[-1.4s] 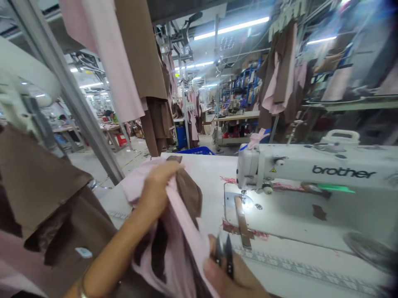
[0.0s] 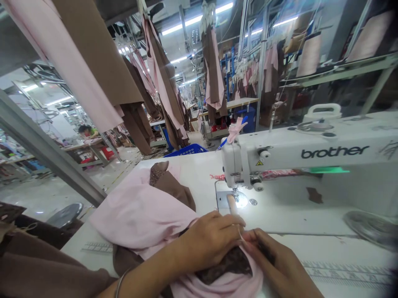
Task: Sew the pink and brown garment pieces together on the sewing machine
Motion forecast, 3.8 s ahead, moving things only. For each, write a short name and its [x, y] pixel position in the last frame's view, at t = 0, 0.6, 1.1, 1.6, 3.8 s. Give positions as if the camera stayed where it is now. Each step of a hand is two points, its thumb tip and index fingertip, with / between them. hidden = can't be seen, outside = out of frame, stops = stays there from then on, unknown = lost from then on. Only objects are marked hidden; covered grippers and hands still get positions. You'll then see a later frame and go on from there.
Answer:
pink and brown garment: [163, 225] [169, 215] [174, 198] [175, 199] [157, 227]
black thread snips: [266, 252] [255, 236] [255, 236] [255, 236] hidden
left hand: [241, 239]/[240, 240] [245, 217]/[236, 214] [231, 191]/[235, 189] [230, 191]/[234, 189] [234, 283]/[210, 279]
right hand: [243, 241]/[243, 250] [258, 229]/[250, 232] [249, 210]/[236, 211] [254, 216]/[236, 209] [243, 244]/[230, 252]

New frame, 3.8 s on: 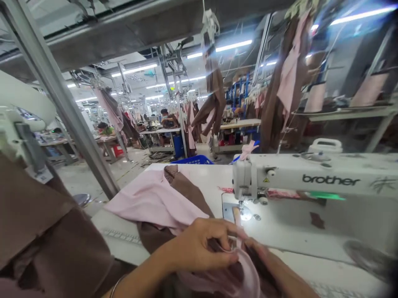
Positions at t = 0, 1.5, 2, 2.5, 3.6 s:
pink and brown garment: [177, 217] [163, 210] [155, 211] [163, 219] [173, 226]
black thread snips: hidden hidden [193, 192] [250, 225] [259, 255]
left hand: [240, 263]/[222, 258] [166, 229]/[174, 231] unknown
right hand: [248, 242]/[234, 252] [179, 212]/[178, 217] [176, 191]/[186, 201] [227, 220]/[228, 225] [240, 245]/[245, 268]

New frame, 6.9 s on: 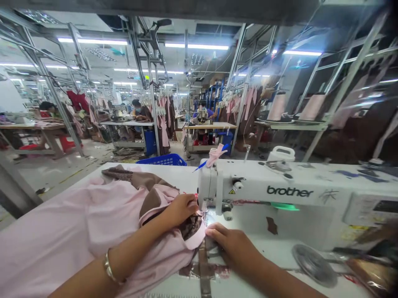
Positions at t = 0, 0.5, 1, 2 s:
pink and brown garment: [115, 223] [90, 259] [79, 270] [73, 293]
black thread snips: [215, 251] [203, 295] outside outside
left hand: [196, 207]/[197, 209] outside outside outside
right hand: [226, 248]/[204, 235] [187, 292]/[185, 283] outside outside

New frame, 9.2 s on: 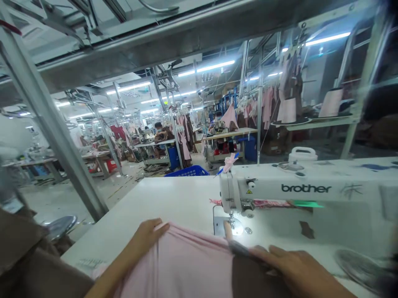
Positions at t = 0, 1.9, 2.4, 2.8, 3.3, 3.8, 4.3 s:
pink and brown garment: [202, 269] [214, 237] [203, 236] [204, 227] [205, 228] [208, 231] [208, 230]
black thread snips: hidden hidden hidden [261, 241] [256, 242] [252, 243] [247, 245]
left hand: [169, 222]/[158, 234] [197, 186]/[192, 185] [187, 184]/[183, 183] [226, 238]/[223, 225] [234, 242]/[229, 222] [242, 238]/[233, 236] [238, 237]/[232, 221]

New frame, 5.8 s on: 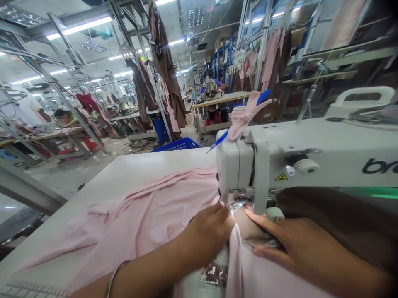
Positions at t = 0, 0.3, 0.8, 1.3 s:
black thread snips: [271, 244] [274, 245] [283, 282] [282, 278]
left hand: [231, 225]/[231, 231] [229, 226]/[230, 231] [237, 253]/[234, 260] [243, 263]/[234, 272]
right hand: [256, 246]/[246, 217] [257, 248]/[246, 215] [276, 250]/[243, 250] [282, 251]/[240, 247]

